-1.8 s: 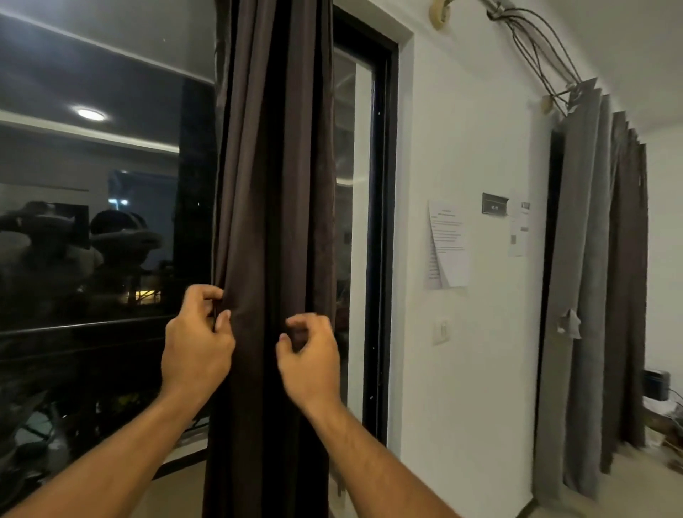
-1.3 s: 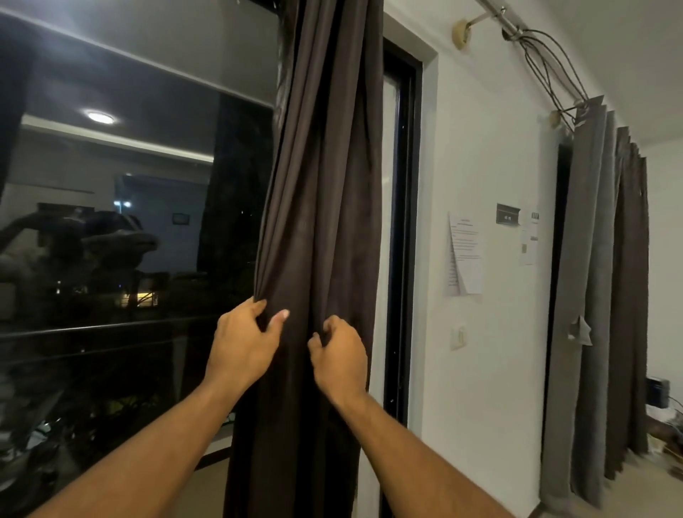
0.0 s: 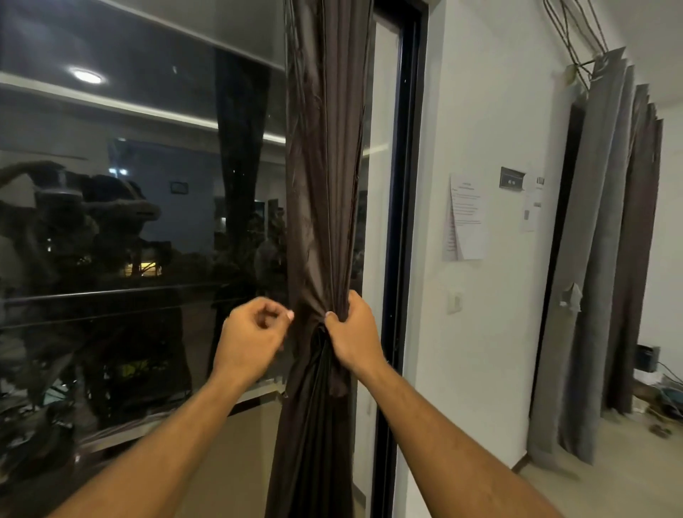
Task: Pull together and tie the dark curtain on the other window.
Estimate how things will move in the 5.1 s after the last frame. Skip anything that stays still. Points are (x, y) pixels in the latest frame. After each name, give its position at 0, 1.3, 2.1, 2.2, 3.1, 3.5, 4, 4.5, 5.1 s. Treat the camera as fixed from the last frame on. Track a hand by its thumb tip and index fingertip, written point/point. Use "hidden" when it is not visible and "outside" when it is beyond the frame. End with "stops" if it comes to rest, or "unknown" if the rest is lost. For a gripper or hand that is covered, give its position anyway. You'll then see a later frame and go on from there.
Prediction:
dark brown curtain: (323, 262) (300, 276) (296, 282) (300, 283) (285, 282) (279, 282) (281, 277) stops
left hand: (291, 311)/(291, 315) (303, 329)/(309, 319) (297, 330)/(310, 333) (303, 327)/(306, 334) (276, 330)/(280, 340) (283, 355)/(291, 351) (255, 343)/(264, 352) (270, 339)/(263, 357) (259, 349)/(269, 351)
right hand: (327, 311)/(326, 295) (310, 307)/(291, 309) (316, 323)/(322, 330) (319, 324)/(324, 330) (283, 334)/(284, 343) (271, 330)/(274, 347) (271, 365)/(276, 367) (277, 350)/(277, 342) (263, 346)/(270, 346)

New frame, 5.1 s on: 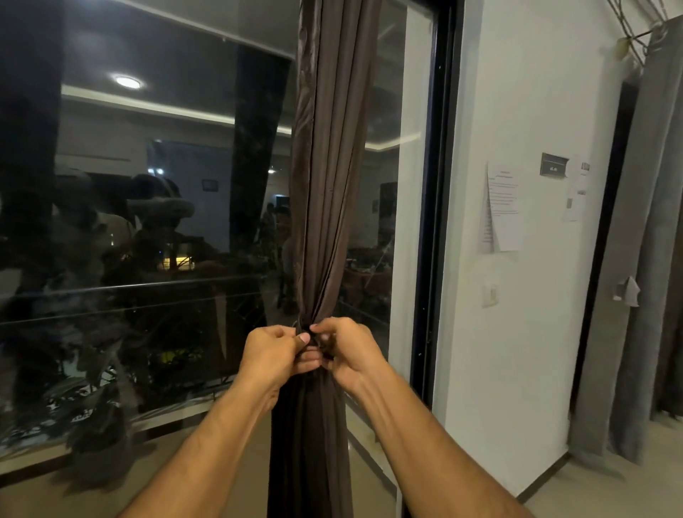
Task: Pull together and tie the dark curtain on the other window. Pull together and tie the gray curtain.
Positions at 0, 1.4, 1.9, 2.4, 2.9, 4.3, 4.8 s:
dark brown curtain: (320, 267) (357, 274) hidden hidden hidden hidden hidden
gray curtain: (640, 246) (640, 246) (640, 246) (640, 246) (640, 246) (654, 159) (657, 156)
left hand: (304, 337)/(314, 339) (497, 346)/(492, 352) (630, 337)/(608, 322) (669, 289)/(648, 271) (682, 249)/(666, 232) (651, 162)/(651, 148) (661, 155)/(666, 140)
right hand: (309, 334)/(316, 334) (504, 337)/(507, 348) (668, 331)/(673, 324) outside outside (638, 162)/(637, 153) (678, 156)/(679, 148)

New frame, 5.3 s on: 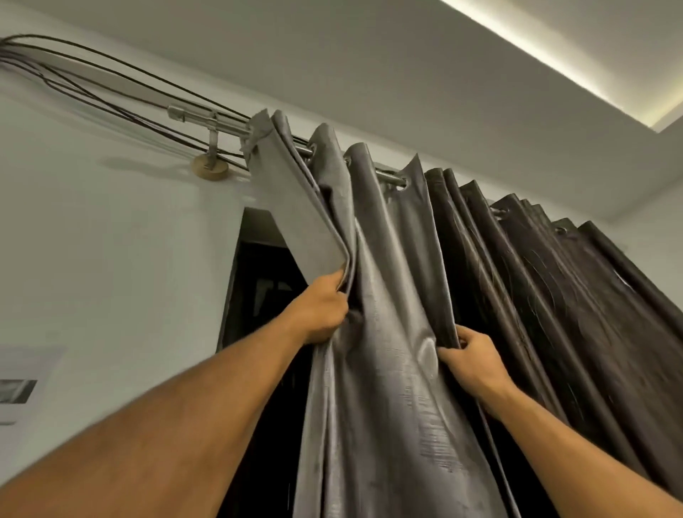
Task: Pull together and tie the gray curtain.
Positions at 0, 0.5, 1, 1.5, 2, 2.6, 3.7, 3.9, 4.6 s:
gray curtain: (379, 320) (281, 316) (190, 351) outside outside outside outside outside outside
left hand: (337, 299)/(358, 278) (230, 316)/(260, 283) (141, 320)/(172, 285) outside outside outside outside outside unknown
right hand: (434, 356)/(433, 336) (286, 296)/(290, 286) (185, 325)/(174, 306) outside/(262, 444) outside unknown

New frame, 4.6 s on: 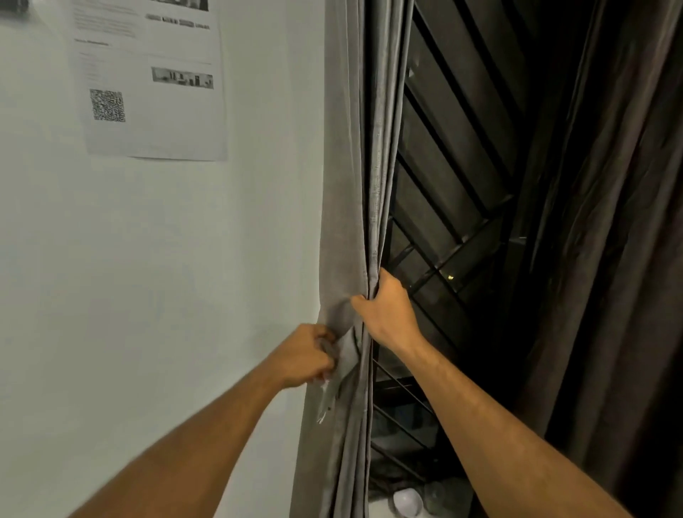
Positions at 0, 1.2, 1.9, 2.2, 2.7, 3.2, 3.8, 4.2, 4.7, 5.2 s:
gray curtain: (352, 262) (328, 258) (344, 270) (329, 292) (331, 303) (314, 293) (297, 293) (290, 295) (294, 295) (303, 301)
left hand: (324, 368)/(335, 355) (354, 350)/(364, 325) (345, 345)/(328, 335) (312, 340)/(333, 371) (337, 376)/(354, 390) (326, 379)/(327, 399) (297, 368)/(300, 377) (285, 362)/(293, 388) (298, 386)/(307, 386) (292, 407)/(306, 407)
right hand: (355, 297)/(357, 277) (325, 317)/(335, 312) (364, 339)/(370, 344) (349, 349)/(355, 364) (326, 413)/(320, 407) (329, 411)/(327, 421) (290, 414)/(290, 414) (293, 397)/(287, 401) (293, 393)/(290, 388) (298, 389)/(288, 386)

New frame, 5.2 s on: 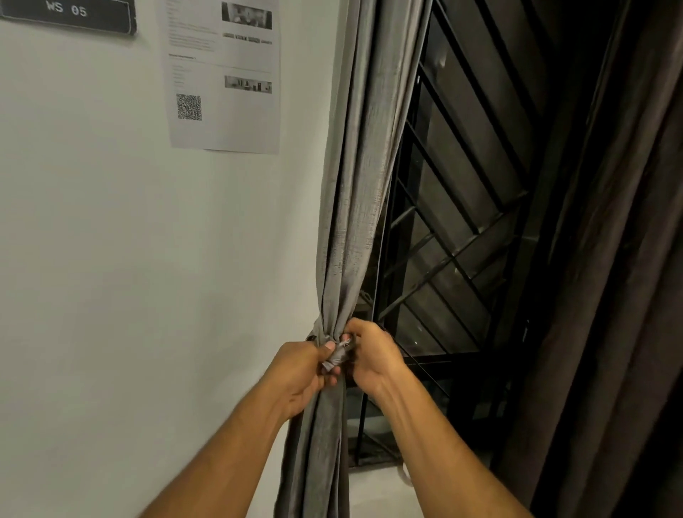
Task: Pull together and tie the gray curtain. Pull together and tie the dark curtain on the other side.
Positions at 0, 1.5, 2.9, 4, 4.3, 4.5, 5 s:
dark brown patterned curtain: (603, 267) (603, 267) (666, 121) (652, 31) (650, 30) (640, 32) (658, 8)
left hand: (334, 348)/(344, 349) (302, 344)/(309, 339) (612, 139)/(595, 132) outside (608, 12)/outside (611, 12)/outside (649, 3)/outside
right hand: (339, 334)/(329, 334) (386, 320)/(398, 343) (655, 188)/(663, 186) (587, 66)/(577, 36) outside (672, 50)/outside outside

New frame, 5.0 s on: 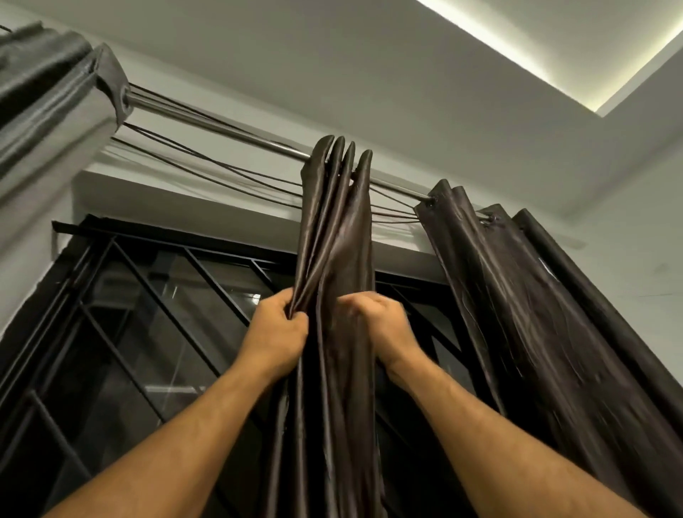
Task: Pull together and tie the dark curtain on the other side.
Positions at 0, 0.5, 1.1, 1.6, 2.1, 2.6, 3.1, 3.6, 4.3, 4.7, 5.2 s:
dark brown patterned curtain: (333, 320) (298, 322) (363, 447) outside outside outside outside outside outside outside outside
left hand: (300, 316)/(323, 301) (276, 292)/(288, 261) (350, 390)/(368, 366) outside outside outside outside outside outside (293, 506)/outside (328, 479)/outside
right hand: (344, 308)/(338, 305) (275, 271)/(276, 258) (339, 343)/(361, 311) outside outside outside outside outside/(361, 500) outside outside outside/(329, 516)

